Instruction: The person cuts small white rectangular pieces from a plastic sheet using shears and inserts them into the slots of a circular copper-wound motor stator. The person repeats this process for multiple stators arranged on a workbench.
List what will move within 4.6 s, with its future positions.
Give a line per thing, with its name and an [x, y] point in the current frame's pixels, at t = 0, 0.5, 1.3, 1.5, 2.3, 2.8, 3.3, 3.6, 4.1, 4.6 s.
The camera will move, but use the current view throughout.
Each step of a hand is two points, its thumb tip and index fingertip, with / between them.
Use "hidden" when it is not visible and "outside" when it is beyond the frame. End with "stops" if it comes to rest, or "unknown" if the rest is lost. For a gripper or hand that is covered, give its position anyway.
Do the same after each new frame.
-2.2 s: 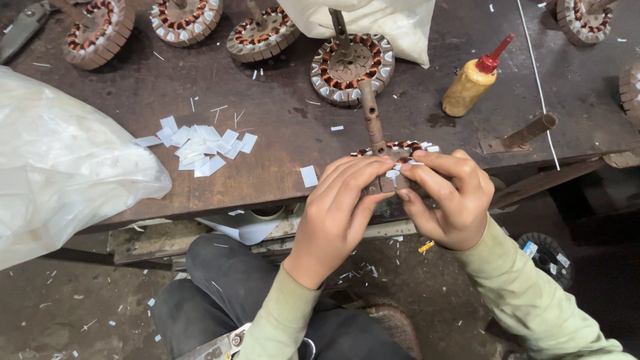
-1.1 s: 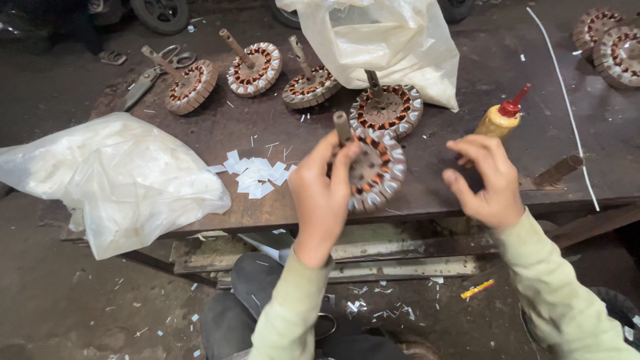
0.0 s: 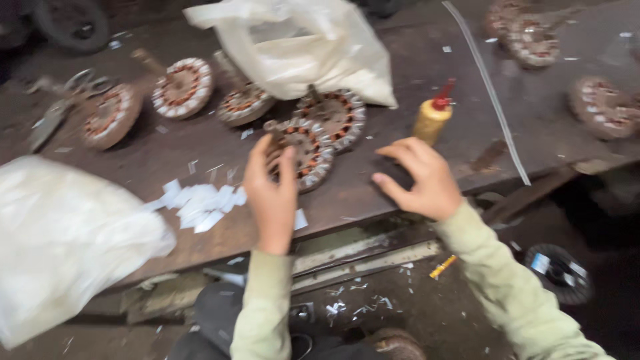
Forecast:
copper-wound stator with white-lined coils: [533, 42] [533, 42] [533, 42] [533, 42] [523, 31] [541, 57] [602, 55] stops
rusty copper-wound stator with open slots: [505, 19] [505, 19] [505, 19] [505, 19] [505, 19] [505, 19] [505, 19] [507, 8] [553, 4] [533, 115]
left hand: [289, 149]/[272, 135] [260, 150]/[262, 142] [268, 160]/[269, 153] [268, 161]/[269, 156] [429, 161]/[406, 176] [423, 164]/[406, 177] [419, 166]/[404, 178] [419, 165]/[406, 176] [419, 161]/[405, 173] [428, 163]/[415, 140]
right hand: [380, 177]/[384, 153] [374, 174]/[382, 157] [380, 176]/[392, 167] [381, 177]/[392, 168] outside/[575, 1] outside/[588, 14] outside outside outside outside/[570, 28]

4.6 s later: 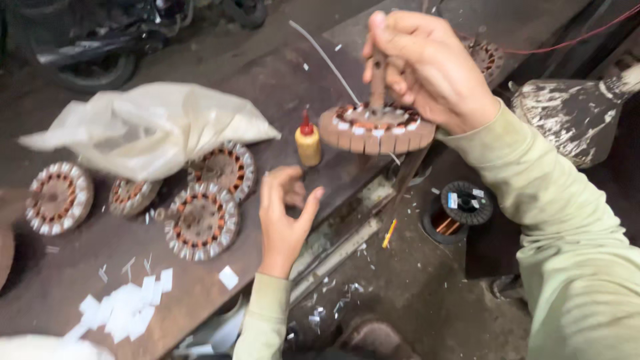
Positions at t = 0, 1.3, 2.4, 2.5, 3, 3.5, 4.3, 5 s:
rusty copper-wound stator with open slots: [377, 128] [268, 228] [236, 288] stops
small white plastic piece: [228, 277] hidden outside outside outside outside outside outside
left hand: [320, 188]/[301, 171] [233, 214]/[228, 202] outside outside outside outside outside outside
right hand: [380, 20]/[371, 52] [269, 188]/[264, 186] outside outside outside outside outside outside

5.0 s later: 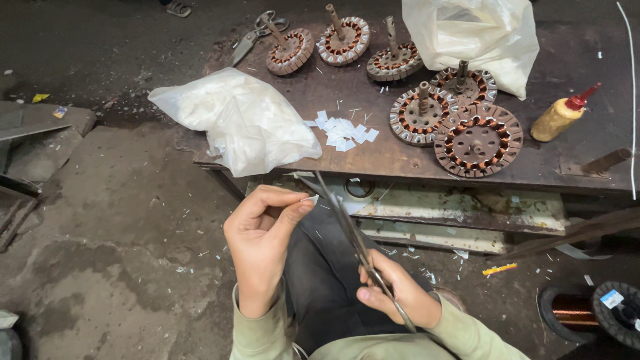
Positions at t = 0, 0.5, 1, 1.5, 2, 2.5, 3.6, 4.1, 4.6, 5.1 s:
large metal shears: [362, 255] [370, 257] [364, 269] [363, 270] [368, 275] [362, 274] [359, 270] [347, 266] stops
small white plastic piece: [311, 200] [299, 179] [298, 194] [298, 193] [288, 191] [287, 189] [298, 193] [240, 196] [318, 210] [373, 203]
left hand: [306, 203]/[302, 196] [295, 186]/[293, 176] [302, 195]/[296, 172] [299, 194]/[292, 176] [294, 195]/[283, 175] [286, 193]/[277, 179] [298, 196]/[288, 178] [238, 193]/[226, 182] [314, 215]/[312, 208] [369, 207]/[370, 199]
right hand: [358, 295]/[364, 283] [382, 296]/[380, 290] [387, 318]/[380, 305] [414, 297]/[387, 308] [398, 316]/[370, 301] [391, 323]/[373, 307] [378, 313]/[386, 309] [363, 294]/[382, 272] [351, 249]/[347, 235] [381, 211]/[376, 202]

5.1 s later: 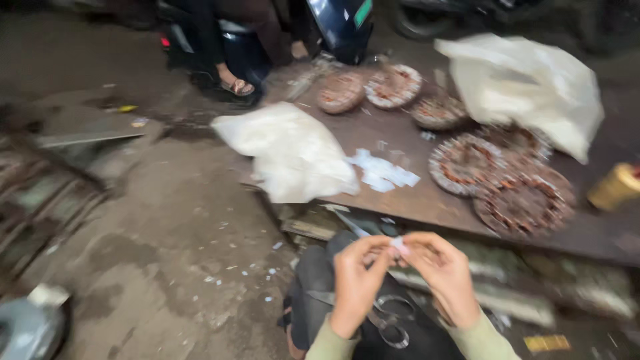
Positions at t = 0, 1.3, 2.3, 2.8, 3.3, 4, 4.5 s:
rusty copper-wound stator with open slots: [523, 201] [523, 201] [547, 230] [533, 233] [524, 239] [525, 227] [532, 226]
small white plastic piece: [398, 245] [526, 206] [570, 217] [572, 226] [558, 232] [555, 216] [568, 214]
left hand: [394, 249]/[395, 241] [507, 199]/[510, 196] [561, 215]/[576, 202] [564, 234]/[574, 205] [541, 233]/[556, 211] [541, 217]/[552, 195] [557, 222]/[570, 198]
right hand: [406, 255]/[401, 245] [533, 214]/[538, 209] [578, 217]/[590, 216] [578, 239]/[594, 215] [567, 242]/[581, 219] [563, 228]/[575, 218] [581, 216]/[587, 215]

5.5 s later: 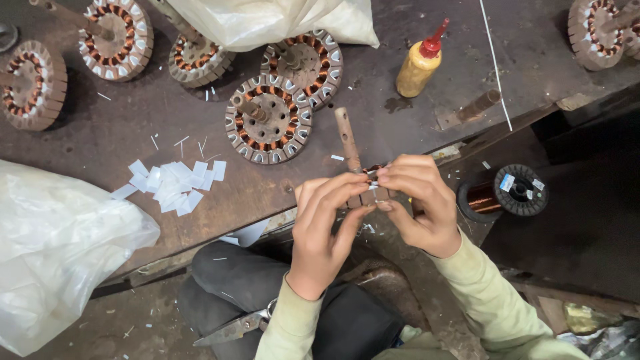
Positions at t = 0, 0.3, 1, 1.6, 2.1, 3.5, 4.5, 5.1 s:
rusty copper-wound stator with open slots: [365, 190] [362, 189] [340, 214] [244, 189] [242, 182] [229, 194] stops
small white plastic piece: [373, 186] [372, 190] [337, 217] [221, 164] [223, 155] hidden hidden hidden
small white plastic piece: hidden hidden hidden hidden hidden [151, 200] [150, 210] outside
left hand: [367, 208]/[358, 183] [367, 211]/[355, 189] [330, 233]/[324, 213] [190, 179]/[193, 158] [207, 176]/[212, 161] [152, 210]/[147, 201] [156, 220]/[138, 207] outside
right hand: [377, 199]/[386, 177] [375, 201]/[384, 182] [348, 227]/[354, 204] [226, 165]/[229, 149] [260, 178]/[266, 154] [262, 314]/[262, 302] [284, 354]/[279, 335] [276, 338]/[279, 328]

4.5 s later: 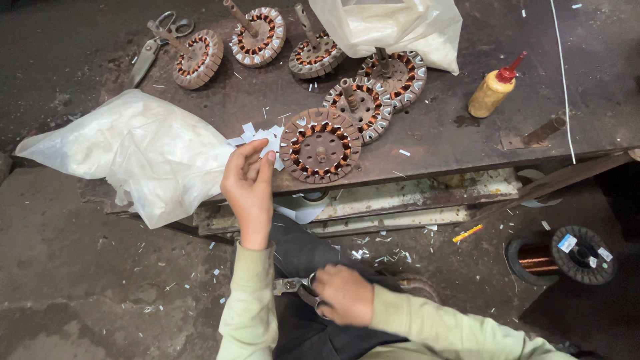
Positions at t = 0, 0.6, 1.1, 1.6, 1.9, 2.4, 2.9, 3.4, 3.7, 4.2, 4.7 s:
large metal shears: [295, 285] [300, 285] [313, 305] [281, 290] [289, 295] [287, 295] [286, 295] [302, 288] [305, 292] [294, 318] [302, 309]
small white plastic piece: [269, 147] [202, 256] [207, 300] [229, 299] [225, 319] [234, 305] [240, 300] [215, 313] [205, 304] [176, 275] [200, 272]
left hand: [271, 154]/[262, 143] [208, 263]/[200, 249] [203, 312]/[185, 301] [221, 317]/[211, 312] [219, 322]/[210, 321] [237, 315]/[227, 308] [239, 311]/[231, 302] [226, 313]/[217, 302] [215, 307]/[202, 297] [180, 281]/[164, 267] [198, 281]/[185, 262]
right hand: [322, 312]/[322, 294] [317, 301]/[319, 296] outside/[309, 311] [292, 341]/[300, 295] [314, 318]/[317, 304] [307, 320]/[312, 306] [308, 325]/[305, 303] [315, 324]/[324, 309] [318, 336]/[323, 321] outside/[317, 345] [323, 324]/[321, 328]

